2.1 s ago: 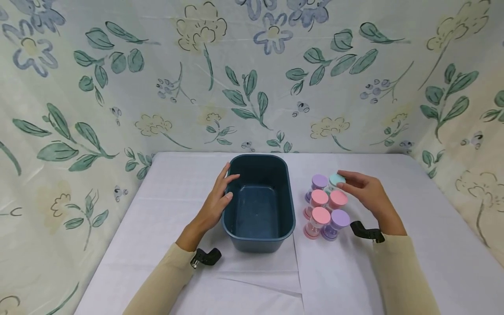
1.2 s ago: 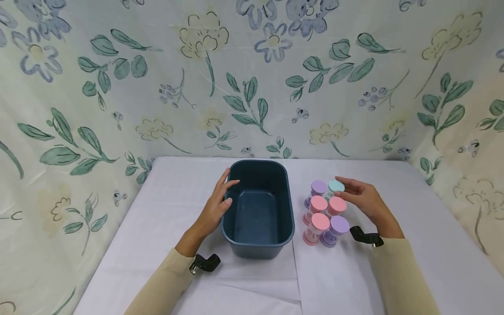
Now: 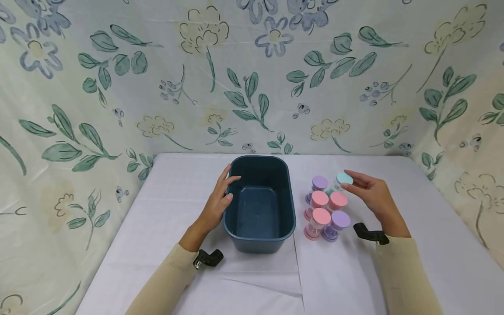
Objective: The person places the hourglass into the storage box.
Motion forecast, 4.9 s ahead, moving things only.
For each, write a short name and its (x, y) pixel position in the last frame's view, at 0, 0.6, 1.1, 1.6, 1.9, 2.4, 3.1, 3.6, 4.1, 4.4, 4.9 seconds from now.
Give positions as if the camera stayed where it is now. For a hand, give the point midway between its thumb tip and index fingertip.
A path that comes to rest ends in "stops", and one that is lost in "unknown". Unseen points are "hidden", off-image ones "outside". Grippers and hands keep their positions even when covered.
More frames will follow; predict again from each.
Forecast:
teal hourglass: (339, 186) (343, 179) (346, 174) (339, 171) (331, 172) (319, 174) (298, 178) (276, 184) (262, 196) (257, 203) (250, 210)
right hand: (350, 178) (355, 171) (359, 165) (354, 164) (347, 163) (335, 168) (311, 171) (286, 176) (269, 188) (262, 195) (252, 204)

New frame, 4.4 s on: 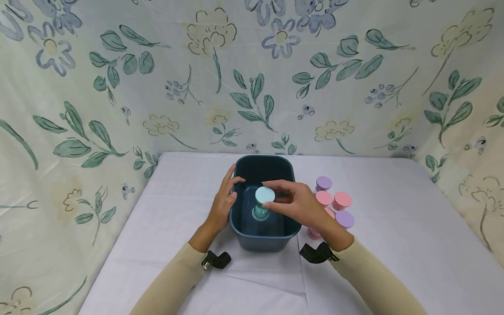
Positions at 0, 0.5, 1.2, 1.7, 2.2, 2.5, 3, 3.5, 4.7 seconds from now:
teal hourglass: (263, 204) (257, 211) (258, 219) (255, 225) stops
right hand: (268, 196) (258, 205) (258, 214) (256, 221) (255, 223) (254, 223) (254, 224) (255, 223) (254, 217)

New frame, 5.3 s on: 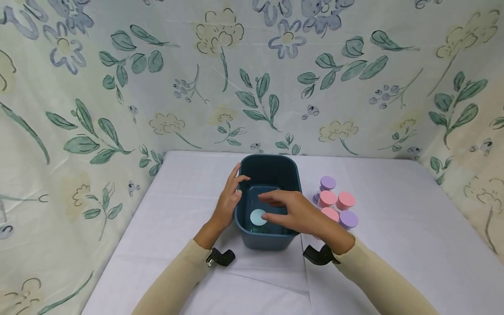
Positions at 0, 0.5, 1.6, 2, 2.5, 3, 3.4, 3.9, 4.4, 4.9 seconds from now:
purple hourglass: (344, 224) (344, 224) (344, 224) (344, 224) (344, 224) (344, 224) (344, 224) (344, 224) (344, 224) (340, 215)
right hand: (264, 209) (279, 209) (316, 209) (331, 208) (347, 209) (352, 211) (353, 213) (353, 216) (350, 216) (349, 212)

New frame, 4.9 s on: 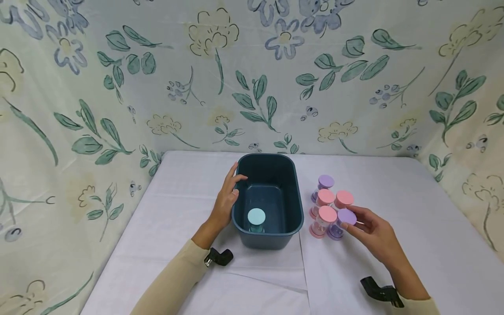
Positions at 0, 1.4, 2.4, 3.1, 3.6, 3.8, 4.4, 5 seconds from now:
purple hourglass: (341, 225) (344, 231) (346, 229) (351, 226) (353, 225) (355, 224) (358, 223) (361, 221)
right hand: (349, 217) (351, 225) (354, 223) (360, 220) (363, 219) (364, 218) (367, 214) (371, 211)

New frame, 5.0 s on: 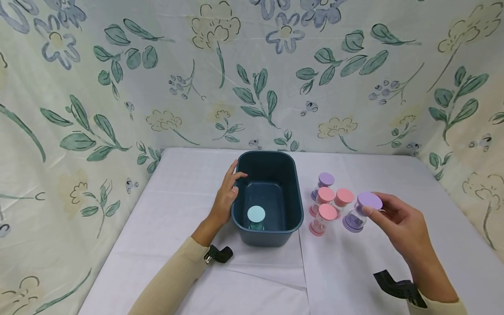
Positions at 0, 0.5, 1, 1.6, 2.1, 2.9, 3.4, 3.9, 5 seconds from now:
purple hourglass: (361, 212) (358, 208) (352, 203) (342, 197) (330, 193) (302, 193) (292, 198) (282, 202) (274, 202)
right hand: (371, 202) (368, 198) (362, 193) (352, 187) (340, 182) (309, 183) (299, 187) (286, 191) (276, 197)

